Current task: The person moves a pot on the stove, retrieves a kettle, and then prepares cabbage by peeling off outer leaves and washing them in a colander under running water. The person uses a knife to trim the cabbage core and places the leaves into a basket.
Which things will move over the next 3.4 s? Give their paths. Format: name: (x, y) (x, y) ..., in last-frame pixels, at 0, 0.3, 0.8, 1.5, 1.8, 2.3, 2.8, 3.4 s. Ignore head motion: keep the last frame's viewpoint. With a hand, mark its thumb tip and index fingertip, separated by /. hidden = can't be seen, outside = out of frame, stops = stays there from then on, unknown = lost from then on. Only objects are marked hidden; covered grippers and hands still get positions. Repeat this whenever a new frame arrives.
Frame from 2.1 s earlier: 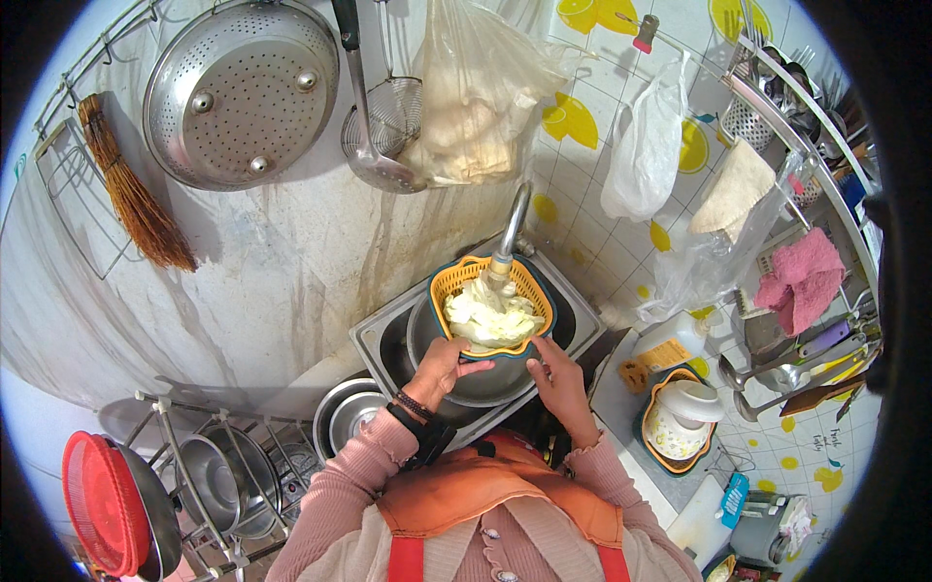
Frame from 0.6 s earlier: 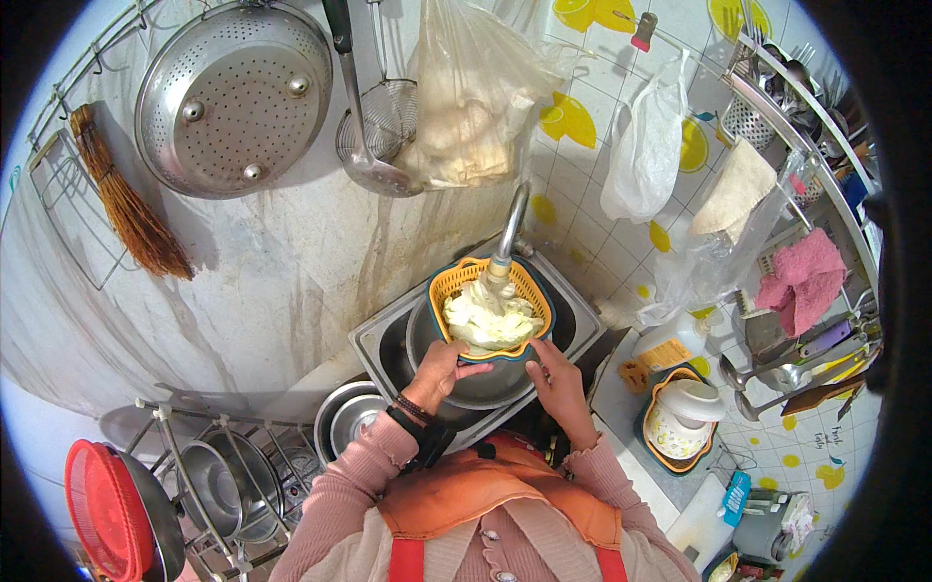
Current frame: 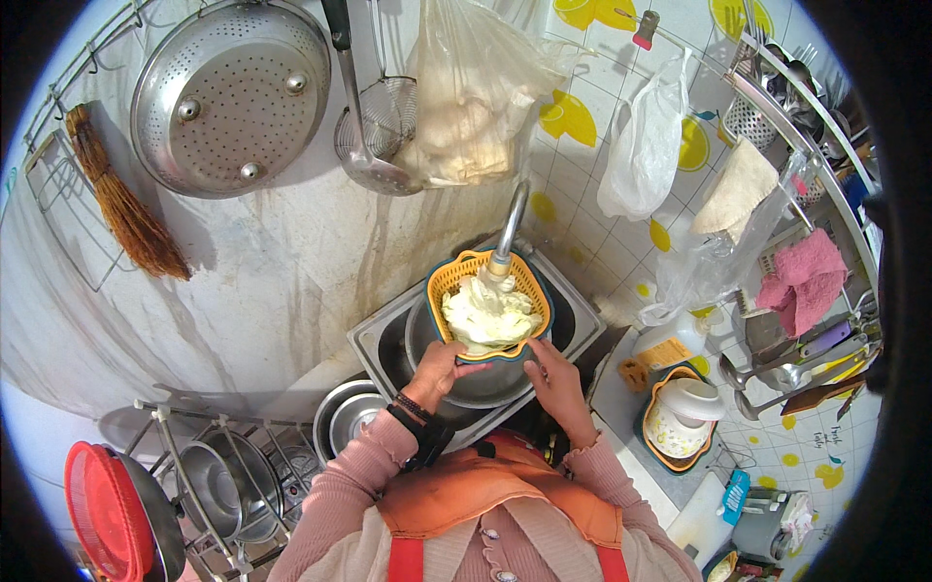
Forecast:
orange and teal colander basket with cabbage leaves: (488, 304) (487, 304) (484, 301) (485, 305) (497, 310) (513, 311) (513, 298) (483, 303)
left hand: (465, 344)/(474, 340) (464, 345)/(472, 340) (463, 344)/(472, 338) (465, 345)/(472, 340) (471, 348)/(480, 343) (484, 343)/(492, 339) (484, 329)/(491, 326) (460, 339)/(468, 335)
right hand: (527, 365)/(531, 339) (526, 366)/(529, 340) (524, 367)/(528, 340) (524, 365)/(531, 338) (534, 367)/(540, 344) (544, 372)/(552, 349) (537, 369)/(548, 342) (522, 371)/(529, 345)

